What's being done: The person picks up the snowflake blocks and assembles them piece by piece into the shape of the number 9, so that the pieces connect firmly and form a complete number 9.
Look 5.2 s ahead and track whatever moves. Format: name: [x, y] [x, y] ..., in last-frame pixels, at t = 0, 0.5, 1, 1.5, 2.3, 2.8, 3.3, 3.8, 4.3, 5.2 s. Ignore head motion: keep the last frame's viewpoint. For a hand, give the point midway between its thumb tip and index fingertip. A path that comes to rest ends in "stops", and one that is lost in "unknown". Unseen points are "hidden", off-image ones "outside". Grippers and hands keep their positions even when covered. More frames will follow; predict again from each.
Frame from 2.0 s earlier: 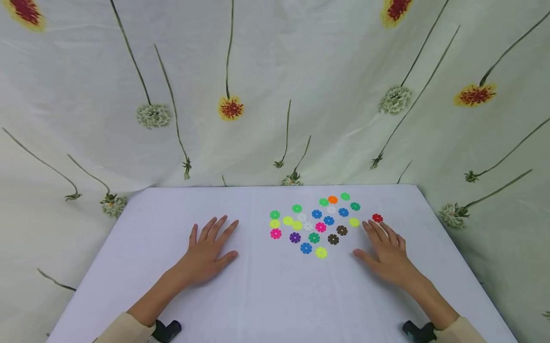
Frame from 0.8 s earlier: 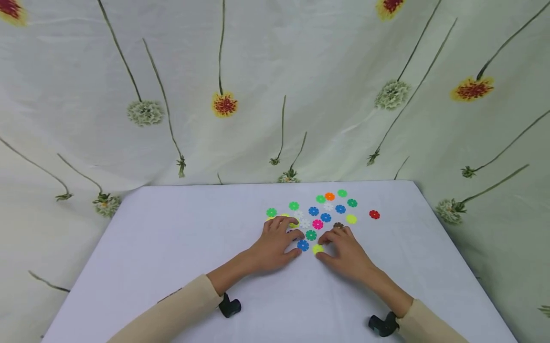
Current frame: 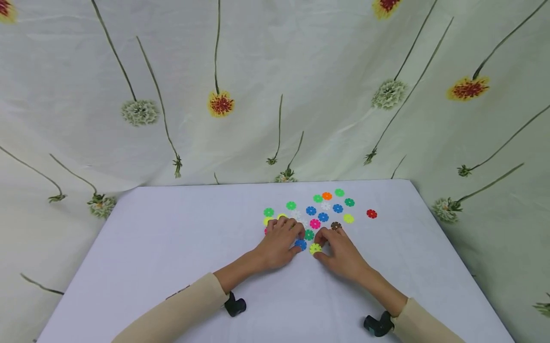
blue snowflake block: [300, 245] [300, 243] [292, 246] [284, 246] [284, 250] [283, 251] [283, 252] [280, 260] [275, 265] [256, 265]
yellow snowflake block: [315, 249] [314, 248] [309, 245] [295, 244] [291, 247] [288, 247] [288, 251] [286, 254] [280, 258] [260, 256]
left hand: [292, 244] [291, 241] [280, 243] [272, 244] [272, 247] [270, 248] [270, 250] [274, 249] [268, 255] [246, 254]
right hand: [304, 249] [306, 246] [300, 244] [288, 244] [283, 248] [279, 249] [282, 253] [281, 256] [274, 258] [263, 233]

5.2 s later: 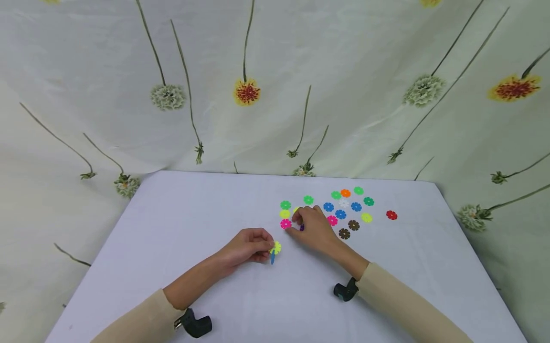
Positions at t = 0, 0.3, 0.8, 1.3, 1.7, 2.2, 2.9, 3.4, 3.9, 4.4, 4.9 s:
pink snowflake block: [285, 224] [285, 224] [287, 220] [288, 227] [287, 233] [285, 238] [285, 238] [279, 238] [276, 239] stops
right hand: [280, 226] [277, 224] [279, 221] [280, 226] [279, 232] [277, 236] [276, 236] [277, 227] [278, 214] [275, 214] [274, 211]

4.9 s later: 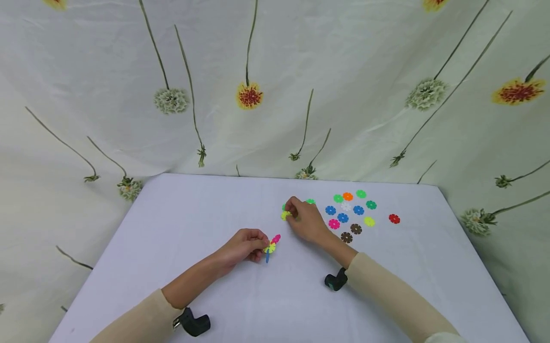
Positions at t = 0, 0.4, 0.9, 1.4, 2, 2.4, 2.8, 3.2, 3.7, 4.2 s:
blue snowflake block: [267, 257] [267, 256] [268, 256] [268, 257] [280, 261] [278, 263] [279, 267] [279, 268] [277, 270] [275, 269]
yellow snowflake block: [271, 248] [271, 247] [272, 249] [271, 249] [279, 252] [277, 252] [277, 256] [275, 258] [273, 258] [270, 259]
yellow snowflake block: [285, 215] [290, 220] [287, 232] [284, 236] [289, 235] [287, 236] [287, 239] [282, 239] [280, 240] [277, 239]
left hand: [257, 244] [257, 244] [259, 244] [259, 244] [268, 245] [270, 238] [272, 237] [267, 238] [265, 239] [263, 240]
right hand: [276, 214] [279, 218] [277, 228] [275, 232] [278, 230] [278, 228] [278, 230] [275, 226] [278, 207] [277, 205]

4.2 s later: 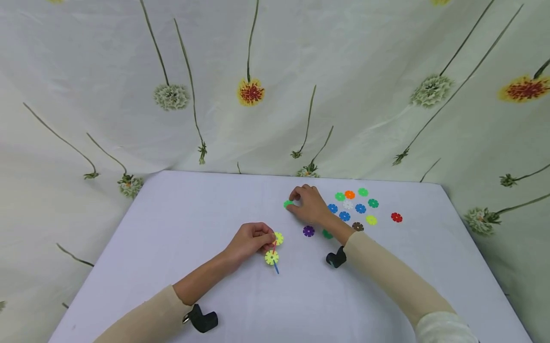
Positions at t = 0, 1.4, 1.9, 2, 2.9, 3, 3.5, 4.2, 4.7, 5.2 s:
blue snowflake block: [276, 268] [281, 265] [279, 267] [280, 267] [290, 270] stops
yellow snowflake block: [272, 257] [276, 254] [275, 257] [276, 256] [283, 261] [282, 261] stops
light green snowflake block: [288, 204] [295, 228] [289, 233] [289, 234] [291, 234] [289, 235] [285, 238] stops
yellow snowflake block: [302, 212] [302, 212] [302, 212] [302, 212] [302, 212] [302, 212] [302, 212] [299, 214] [295, 219] [291, 229]
right hand: [278, 203] [285, 225] [281, 230] [280, 231] [284, 229] [286, 224] [291, 213] [288, 212] [286, 214] [281, 223]

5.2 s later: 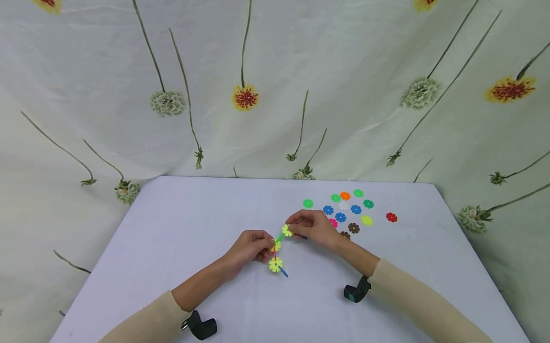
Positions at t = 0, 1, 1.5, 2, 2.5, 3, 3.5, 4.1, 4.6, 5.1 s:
blue snowflake block: [284, 272] [287, 278] [296, 270] [305, 276] [305, 276] [304, 279] [305, 280] stops
yellow snowflake block: [276, 265] [279, 270] [287, 264] [296, 273] [294, 274] [294, 278] stops
pink snowflake block: [275, 254] [279, 260] [285, 255] [291, 264] [288, 265] [288, 269] [289, 270] stops
yellow snowflake block: [277, 246] [279, 250] [282, 245] [284, 256] [281, 258] [282, 261] [283, 261] [281, 264] stops
light green snowflake block: [280, 238] [283, 243] [284, 237] [286, 246] [282, 248] [282, 251] stops
yellow snowflake block: [287, 231] [288, 235] [287, 229] [287, 237] [283, 239] [284, 241] [285, 242] stops
purple snowflake block: [304, 236] [304, 236] [304, 236] [304, 236] [304, 236] [305, 233] [304, 234] [293, 235] [290, 239] [288, 239]
left hand: [264, 244] [268, 248] [269, 243] [274, 236] [270, 238] [270, 242] stops
right hand: [277, 225] [277, 229] [276, 224] [277, 229] [290, 228] [295, 232] [295, 230] [284, 232] [280, 237] [279, 236]

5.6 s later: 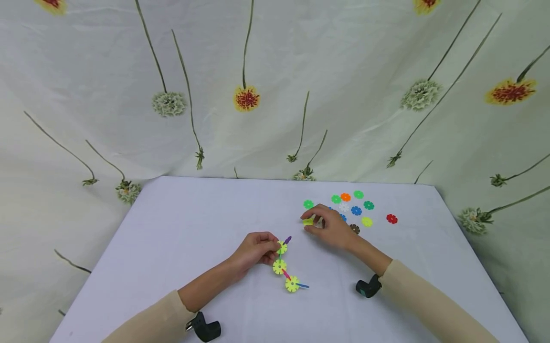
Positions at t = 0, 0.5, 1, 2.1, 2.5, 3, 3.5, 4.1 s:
blue snowflake block: [302, 286] [304, 286] [304, 285] [304, 286] [304, 284] [299, 292] [323, 271] [323, 268]
yellow snowflake block: [292, 284] [294, 284] [293, 283] [293, 284] [293, 283] [289, 288] [314, 275] [315, 273]
pink snowflake block: [286, 274] [288, 275] [287, 274] [288, 275] [288, 274] [284, 279] [305, 271] [307, 271]
yellow snowflake block: [279, 267] [281, 266] [280, 266] [280, 267] [280, 266] [278, 269] [296, 267] [299, 269]
light green snowflake block: [279, 257] [281, 258] [281, 256] [280, 258] [279, 257] [279, 260] [291, 259] [295, 261]
yellow snowflake block: [308, 222] [307, 221] [305, 223] [295, 235] [295, 234] [294, 239] [293, 232] [294, 233]
right hand: [293, 223] [296, 222] [295, 221] [286, 230] [285, 229] [284, 233] [285, 225] [286, 228]

